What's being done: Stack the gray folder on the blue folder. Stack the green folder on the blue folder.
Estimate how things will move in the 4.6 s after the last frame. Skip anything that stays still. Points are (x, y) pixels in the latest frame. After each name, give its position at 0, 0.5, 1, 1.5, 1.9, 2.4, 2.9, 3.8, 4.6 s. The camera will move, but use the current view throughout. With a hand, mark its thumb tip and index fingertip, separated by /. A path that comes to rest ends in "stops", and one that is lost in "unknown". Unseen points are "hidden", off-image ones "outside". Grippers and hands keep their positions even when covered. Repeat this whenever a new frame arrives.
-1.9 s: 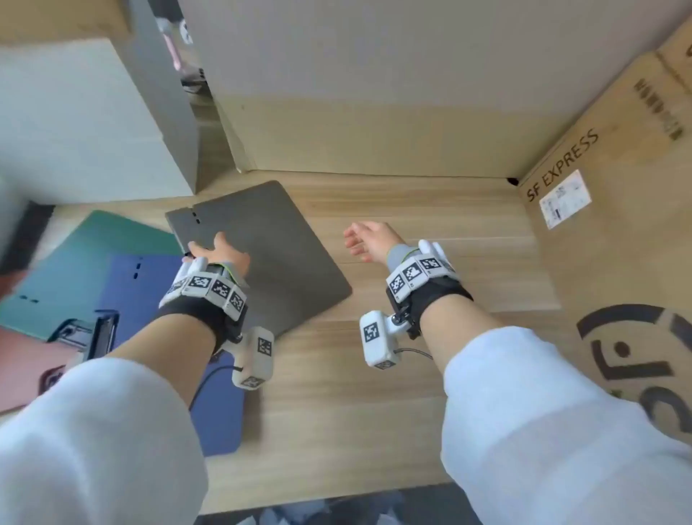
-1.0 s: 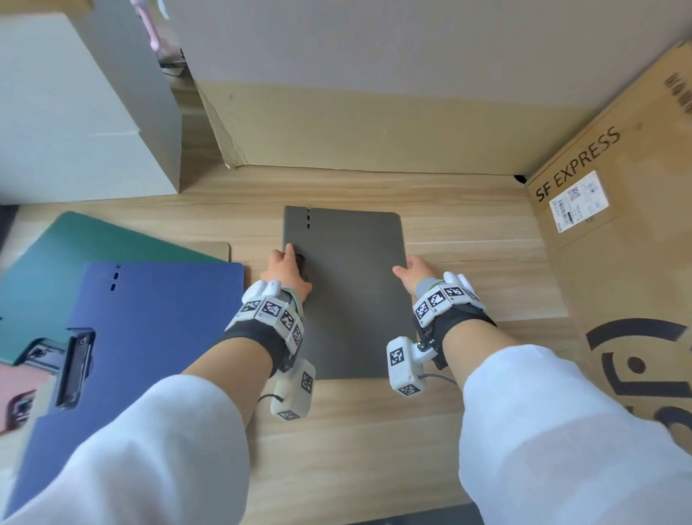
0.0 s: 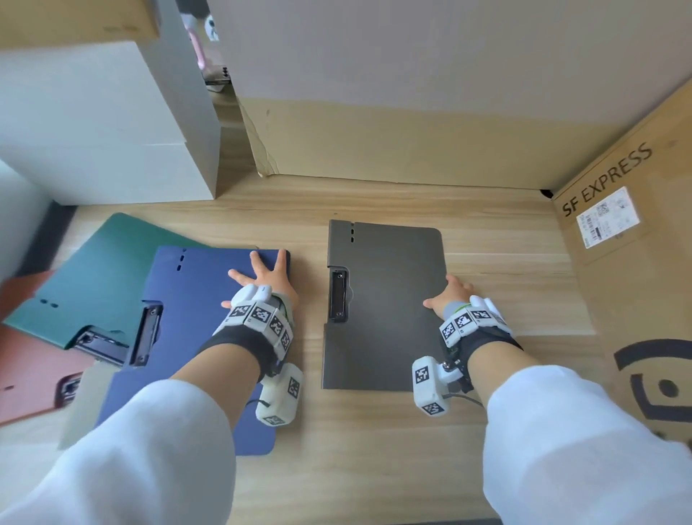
blue folder: (200, 336) (261, 313) (259, 316) (270, 312) (295, 299) (382, 300) (393, 302) stops
green folder: (108, 284) (108, 284) (108, 284) (108, 284) (108, 284) (108, 284) (108, 284) (108, 284) (148, 291)
left hand: (273, 297)/(287, 251) (275, 269)/(273, 241) (220, 284)/(192, 285) (219, 267)/(200, 284) (242, 246)/(234, 260) (336, 252)/(325, 259) (337, 276)/(328, 269) (335, 282)/(332, 276) (255, 283)/(264, 271)
right hand: (429, 305)/(450, 277) (430, 304)/(450, 279) (431, 305)/(449, 278) (433, 309)/(452, 281) (440, 311)/(453, 284) (438, 304)/(452, 289) (446, 299)/(454, 286) (439, 296)/(452, 276) (438, 298)/(455, 282)

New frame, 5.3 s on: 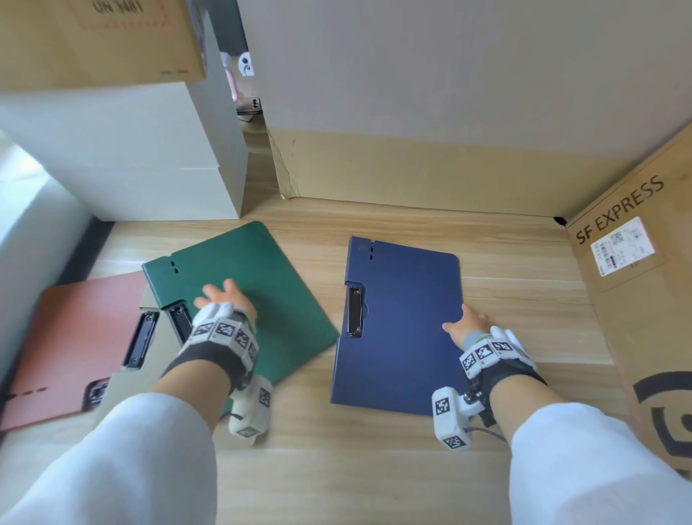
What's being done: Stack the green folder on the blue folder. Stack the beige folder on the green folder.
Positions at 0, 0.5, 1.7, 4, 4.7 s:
green folder: (240, 303) (242, 307) (415, 325) (417, 330) (417, 330)
beige folder: (146, 363) (146, 363) (146, 363) (260, 327) (352, 311)
left hand: (234, 317)/(228, 294) (202, 331)/(181, 301) (351, 304)/(348, 267) (209, 307)/(195, 302) (300, 283)/(285, 276)

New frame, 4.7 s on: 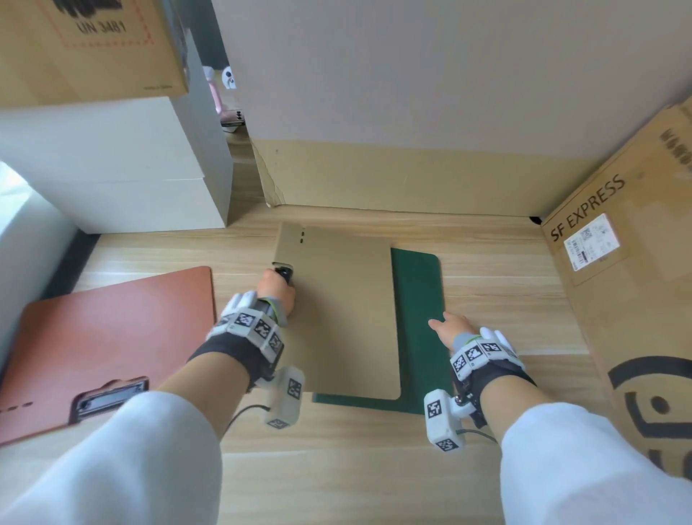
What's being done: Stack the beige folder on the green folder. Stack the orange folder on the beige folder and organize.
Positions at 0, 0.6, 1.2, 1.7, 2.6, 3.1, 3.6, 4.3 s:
beige folder: (337, 312) (386, 321) stops
orange folder: (114, 344) (114, 344) (114, 344) (122, 340) (190, 322) (222, 313) (218, 312) (344, 316)
left hand: (287, 287)/(272, 281) (341, 305)/(327, 297) (343, 305)/(331, 297) (235, 323)/(213, 302) unknown
right hand: (433, 321)/(447, 315) (435, 323)/(444, 316) (445, 334)/(448, 330) (439, 334)/(452, 322) (438, 336)/(454, 323) (435, 335)/(453, 322) (435, 335)/(452, 322) (433, 325)/(447, 321)

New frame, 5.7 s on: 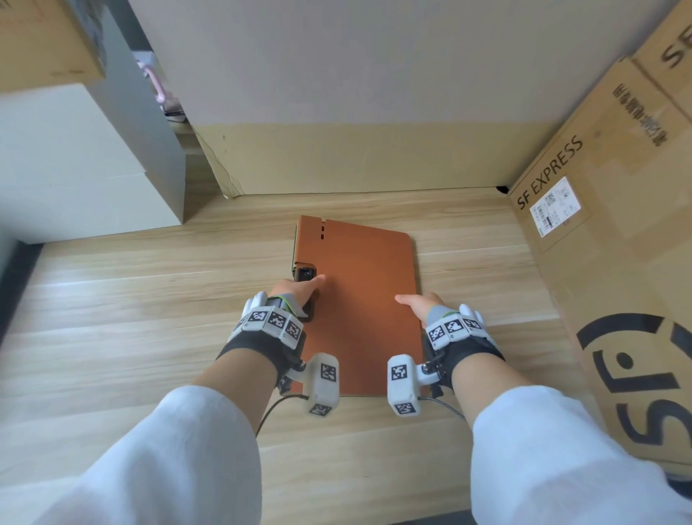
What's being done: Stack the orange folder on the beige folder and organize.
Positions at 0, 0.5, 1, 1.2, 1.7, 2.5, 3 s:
orange folder: (356, 306) (355, 288) (349, 231) (348, 232) (411, 248) (473, 242) (472, 245)
left hand: (324, 275)/(304, 299) (329, 274)/(314, 283) (304, 250)/(268, 209) (305, 253)/(274, 227) (384, 236)/(360, 245) (458, 227)/(428, 250) (455, 228)/(415, 243)
right hand: (395, 297)/(414, 306) (396, 286)/(417, 280) (389, 257)/(413, 231) (388, 260)/(426, 241) (455, 257)/(485, 245) (517, 245)/(531, 238) (515, 244)/(530, 238)

